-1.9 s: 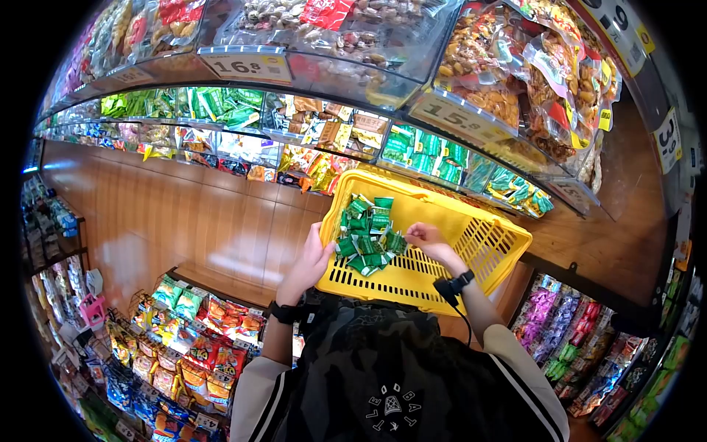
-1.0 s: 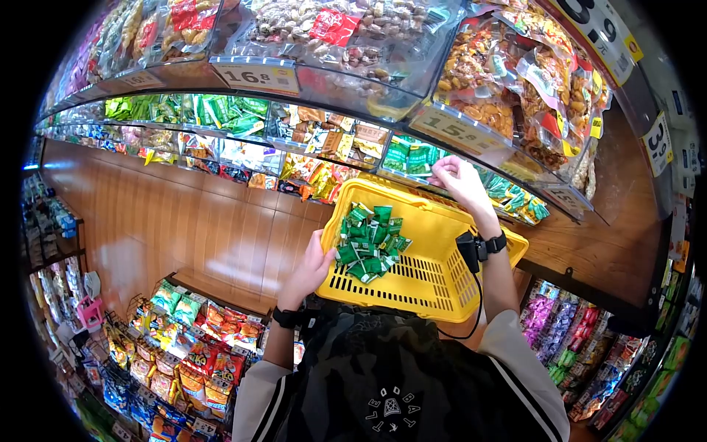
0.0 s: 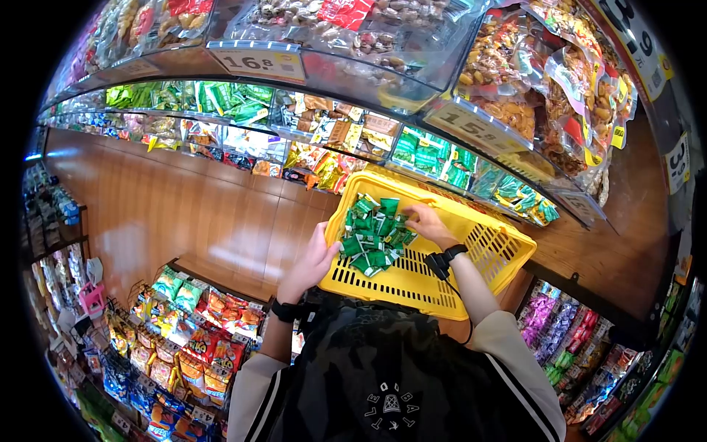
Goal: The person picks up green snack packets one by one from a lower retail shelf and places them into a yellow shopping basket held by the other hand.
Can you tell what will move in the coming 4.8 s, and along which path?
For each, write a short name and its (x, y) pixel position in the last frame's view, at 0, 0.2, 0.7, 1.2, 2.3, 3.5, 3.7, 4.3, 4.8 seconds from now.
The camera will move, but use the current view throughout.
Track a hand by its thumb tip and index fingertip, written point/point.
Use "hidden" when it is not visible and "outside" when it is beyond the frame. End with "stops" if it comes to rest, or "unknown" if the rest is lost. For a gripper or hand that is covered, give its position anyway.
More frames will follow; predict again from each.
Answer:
green snack packet: (400, 224) (404, 232) (428, 225) (456, 169) (452, 167) (442, 168) (441, 167) (447, 168) (447, 168)
right hand: (409, 220)/(408, 212) (412, 222)/(413, 220) (447, 231)/(444, 228) (468, 167)/(469, 176) (451, 163)/(463, 171) (433, 157)/(443, 147) (431, 157)/(440, 147) (403, 234)/(404, 226) (396, 236)/(404, 226)

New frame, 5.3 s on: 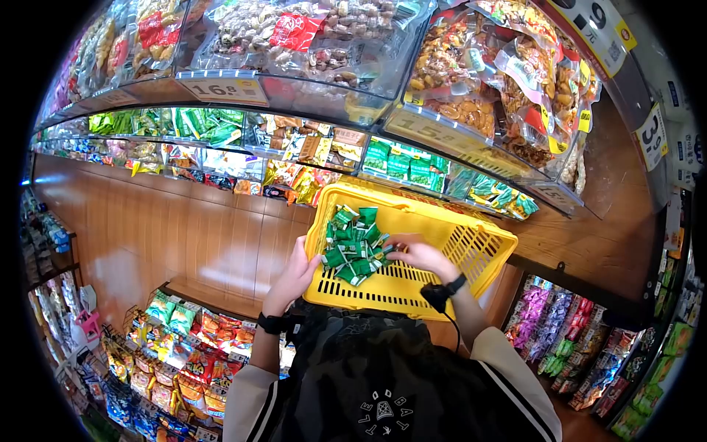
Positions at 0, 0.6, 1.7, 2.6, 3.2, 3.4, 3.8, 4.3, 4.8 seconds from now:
green snack packet: hidden (370, 216) (370, 216) (363, 225) (428, 283) (428, 263) (419, 251) (424, 172) hidden
left hand: (318, 253)/(311, 235) (318, 253)/(312, 236) (320, 254)/(315, 237) (322, 254)/(315, 236) (375, 244)/(378, 223) (412, 266)/(414, 251) (407, 255)/(401, 239) (364, 249)/(365, 242) (348, 251)/(354, 248)
right hand: (387, 253)/(385, 243) (453, 173)/(451, 165) (436, 175)/(434, 166) (363, 228)/(364, 214) (431, 272)/(427, 276) (435, 256)/(430, 256) (426, 238)/(422, 234) (420, 157)/(411, 150) (420, 154)/(407, 143)

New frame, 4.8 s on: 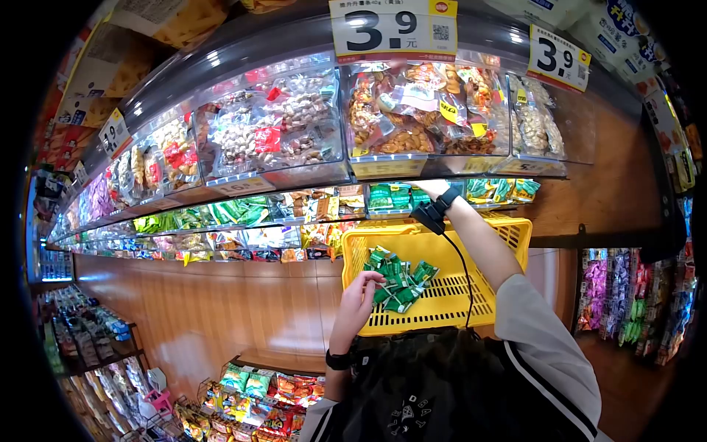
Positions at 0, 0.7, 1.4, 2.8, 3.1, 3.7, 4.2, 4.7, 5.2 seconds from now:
green snack packet: hidden hidden hidden (413, 279) (413, 279) (413, 279) (422, 275) (422, 268) (390, 280)
left hand: (372, 279)/(378, 276) (359, 276)/(362, 272) (366, 277)/(369, 272) (361, 278)/(359, 263) (351, 285)/(350, 273) (353, 279)/(352, 269) (355, 281)/(355, 272) (354, 280)/(355, 271) (371, 280)/(369, 267)
right hand: (407, 182)/(397, 178) (421, 270)/(427, 254) (425, 272)/(424, 257) (416, 176)/(416, 180) (410, 176)/(412, 172) (420, 278)/(421, 261) (426, 268)/(427, 262) (436, 252)/(428, 246) (413, 261)/(406, 227)

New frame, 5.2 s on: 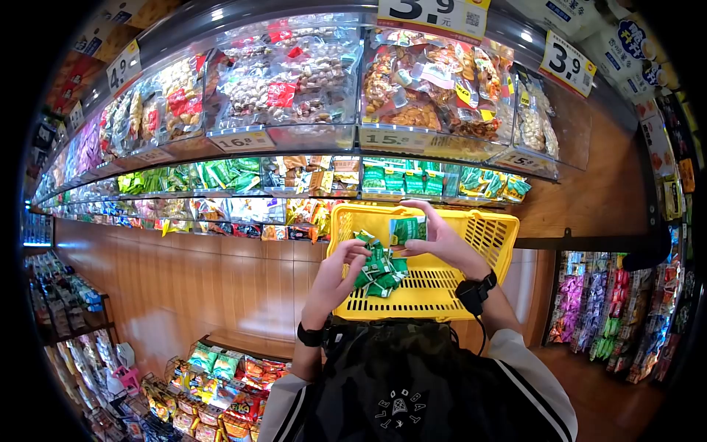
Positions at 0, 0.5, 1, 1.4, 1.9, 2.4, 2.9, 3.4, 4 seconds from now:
green snack packet: (408, 230) (389, 242) hidden hidden hidden hidden hidden hidden hidden
green snack packet: hidden hidden (375, 289) (375, 289) (375, 289) (375, 289) (376, 285) (370, 243) (369, 245)
left hand: (361, 256)/(360, 243) (378, 242)/(377, 239) (349, 249)/(349, 245) (332, 255)/(333, 252) (331, 254)/(332, 251) (331, 250)/(331, 246) (332, 249)/(333, 245) (370, 261)/(366, 249) (382, 256)/(373, 245)
right hand: (407, 240)/(402, 206) (395, 252)/(389, 242) (430, 174)/(431, 165) (421, 157)/(421, 155) (422, 174)/(419, 160) (399, 287)/(385, 272) (386, 279)/(388, 275) (381, 248)/(371, 238) (384, 246)/(381, 237)

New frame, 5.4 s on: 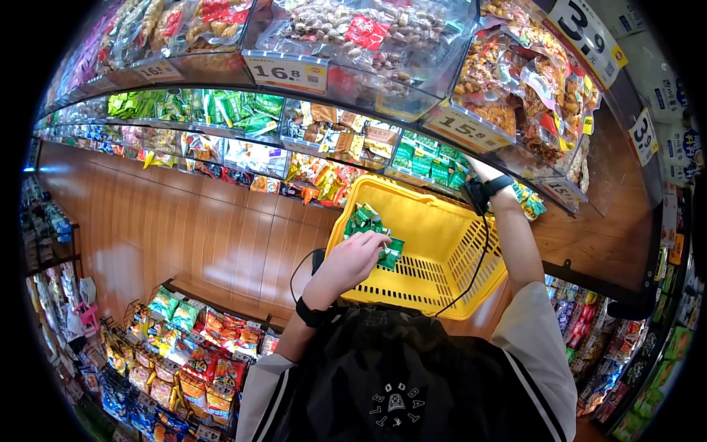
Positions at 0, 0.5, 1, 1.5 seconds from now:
left hand: (381, 247)/(385, 240) (375, 252)/(379, 243) (344, 241)/(351, 233) (340, 237)/(345, 231)
right hand: (466, 146)/(466, 133) (476, 147)/(472, 134) (425, 168)/(424, 164) (381, 271)/(390, 240)

